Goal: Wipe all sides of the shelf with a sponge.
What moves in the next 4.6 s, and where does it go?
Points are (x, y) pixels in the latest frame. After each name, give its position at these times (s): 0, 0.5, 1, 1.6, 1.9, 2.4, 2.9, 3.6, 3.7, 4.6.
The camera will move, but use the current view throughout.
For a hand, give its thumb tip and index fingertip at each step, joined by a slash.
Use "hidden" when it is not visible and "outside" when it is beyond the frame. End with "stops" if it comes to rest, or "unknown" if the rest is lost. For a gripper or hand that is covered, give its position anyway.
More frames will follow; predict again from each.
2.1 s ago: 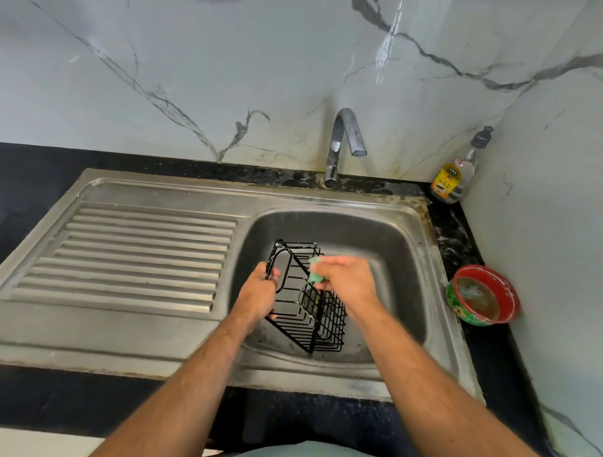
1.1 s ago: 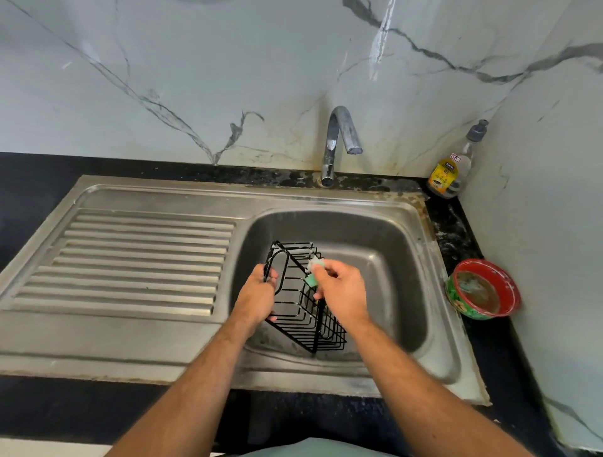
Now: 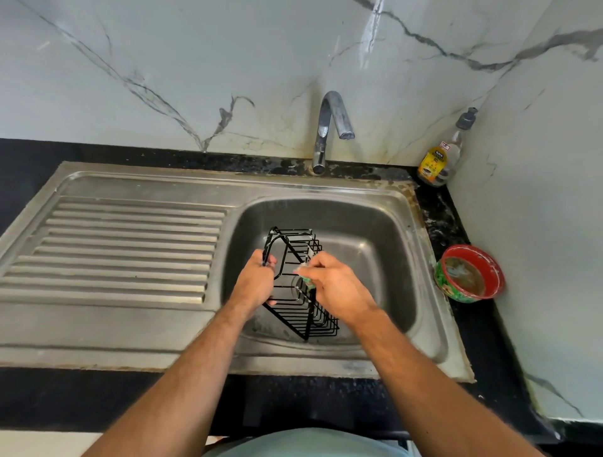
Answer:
small green sponge: (305, 277) (302, 283) (294, 283) (296, 262) (323, 259) (310, 245) (310, 243) (307, 245) (304, 236) (292, 271)
left hand: (269, 264)/(275, 263) (267, 264)/(274, 264) (258, 267)/(265, 268) (276, 251)/(277, 263) (273, 267)/(276, 265) (254, 287)/(277, 266) (261, 294)/(281, 269) (288, 267)/(260, 230) (286, 267)/(260, 230) (287, 283)/(267, 256)
right hand: (312, 278)/(298, 274) (313, 284)/(302, 277) (299, 286)/(287, 282) (302, 264)/(300, 259) (325, 257)/(318, 253) (305, 246)/(306, 243) (303, 247)/(303, 245) (306, 245)/(301, 239) (304, 237)/(300, 228) (295, 281)/(288, 274)

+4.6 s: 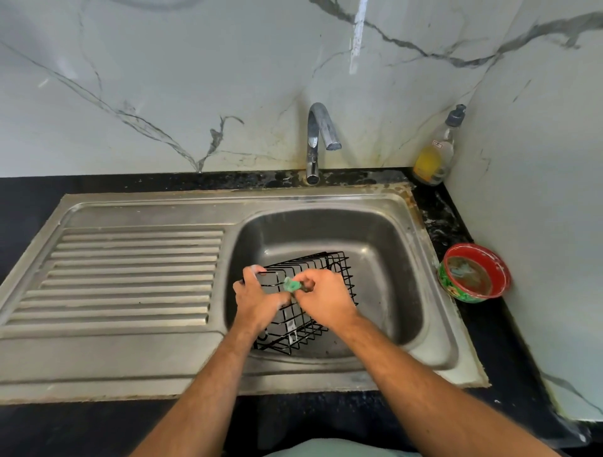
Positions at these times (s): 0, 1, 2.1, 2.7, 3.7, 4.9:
small green sponge: (292, 285) (305, 296) (315, 313) (315, 330) (303, 273) (313, 271)
left hand: (288, 297)/(267, 272) (283, 287)/(266, 273) (281, 281)/(264, 271) (280, 280)/(262, 271) (279, 277)/(261, 271) (288, 284)/(272, 272)
right hand: (296, 295)/(289, 289) (306, 295)/(299, 287) (308, 316)/(306, 311) (314, 335)/(310, 336) (303, 277)/(299, 273) (314, 271)/(310, 267)

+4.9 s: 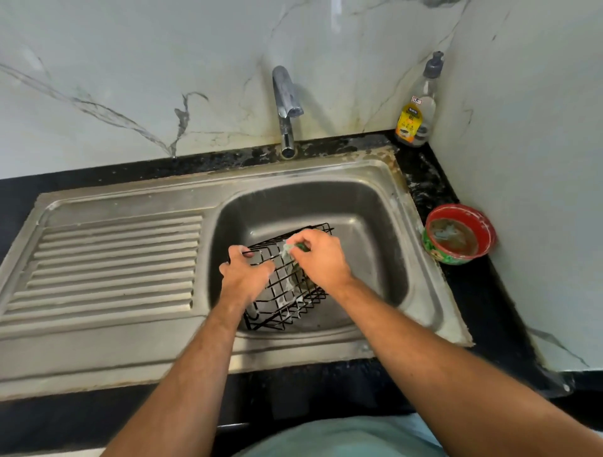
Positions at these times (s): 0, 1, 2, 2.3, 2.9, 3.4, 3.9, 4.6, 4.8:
small green sponge: (291, 248) (304, 289) (305, 267) (299, 248) (306, 272) (310, 283) (310, 288) (310, 285) (299, 245)
right hand: (292, 248)/(288, 244) (309, 293)/(305, 290) (307, 269)/(301, 259) (300, 251)/(296, 244) (312, 280)/(303, 274) (308, 288)/(307, 279) (312, 292)/(308, 283) (310, 293)/(307, 287) (299, 250)/(294, 239)

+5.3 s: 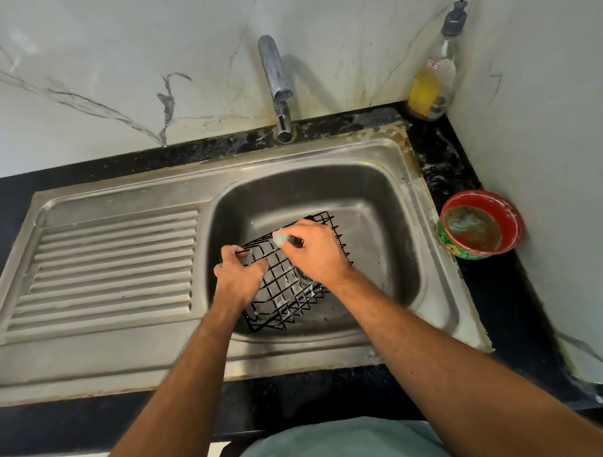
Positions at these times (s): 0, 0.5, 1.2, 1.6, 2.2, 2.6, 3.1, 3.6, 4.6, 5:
small green sponge: (283, 240) (310, 241) (313, 255) (317, 264) (312, 287) (315, 284) (307, 229) (311, 253) (320, 232) (313, 237)
right hand: (285, 239)/(282, 230) (306, 246)/(309, 247) (313, 260)/(313, 257) (318, 268)/(317, 264) (317, 293)/(314, 290) (316, 281)/(316, 275) (305, 232)/(303, 227) (311, 259)/(308, 254) (318, 237)/(316, 231) (313, 241)/(310, 238)

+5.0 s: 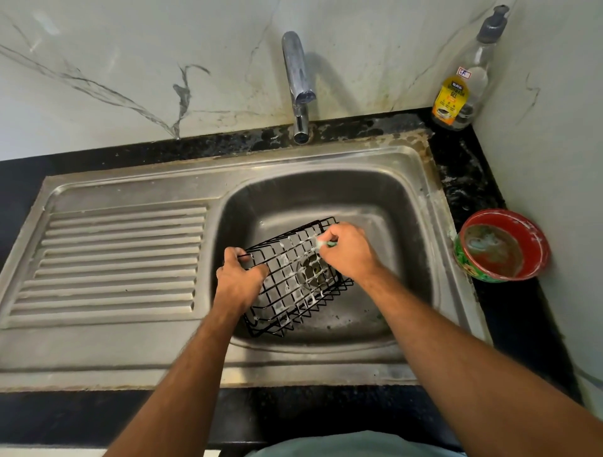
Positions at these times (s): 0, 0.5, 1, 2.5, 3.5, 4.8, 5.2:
small green sponge: (323, 244) (327, 245) (328, 240) (339, 225) (328, 227) (342, 247) (338, 257)
left hand: (259, 269)/(247, 256) (261, 269)/(248, 257) (259, 268)/(247, 257) (260, 271)/(248, 261) (270, 276)/(255, 258) (266, 272)/(251, 260) (261, 269)/(248, 258)
right hand: (323, 248)/(320, 245) (327, 249)/(324, 245) (327, 246)/(325, 240) (340, 226)/(334, 215) (331, 228)/(320, 226) (339, 250)/(338, 242) (332, 262)/(330, 251)

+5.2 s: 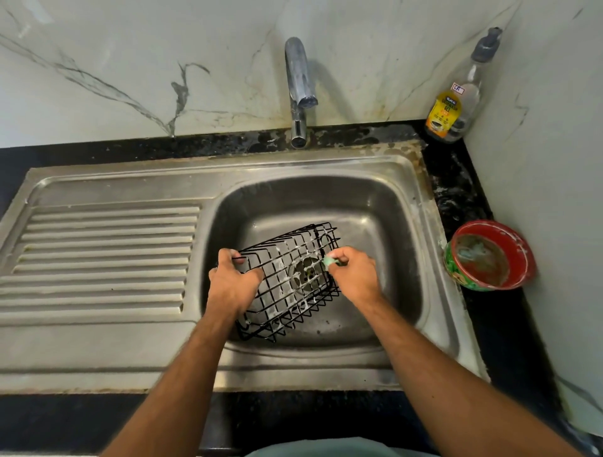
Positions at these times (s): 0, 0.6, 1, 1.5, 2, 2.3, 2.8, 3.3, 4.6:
black wire shelf basket: (285, 281) (284, 280) (285, 280) (284, 279) (286, 280) (285, 279) (287, 279) (292, 268) (283, 282)
small green sponge: (331, 262) (324, 273) (338, 267) (325, 282) (314, 298) (312, 294) (294, 312) (306, 285) (298, 284)
left hand: (253, 272)/(241, 260) (251, 270)/(239, 258) (252, 269)/(240, 256) (250, 267)/(236, 255) (253, 264)/(236, 258) (257, 253)/(235, 261) (261, 249)/(238, 259) (268, 235)/(253, 247) (257, 262)/(248, 266)
right hand: (325, 267)/(323, 256) (323, 281)/(318, 271) (333, 275)/(329, 268) (324, 288)/(320, 281) (315, 301)/(310, 293) (309, 298)/(304, 291) (290, 309)/(288, 304) (321, 292)/(307, 277) (294, 282)/(289, 281)

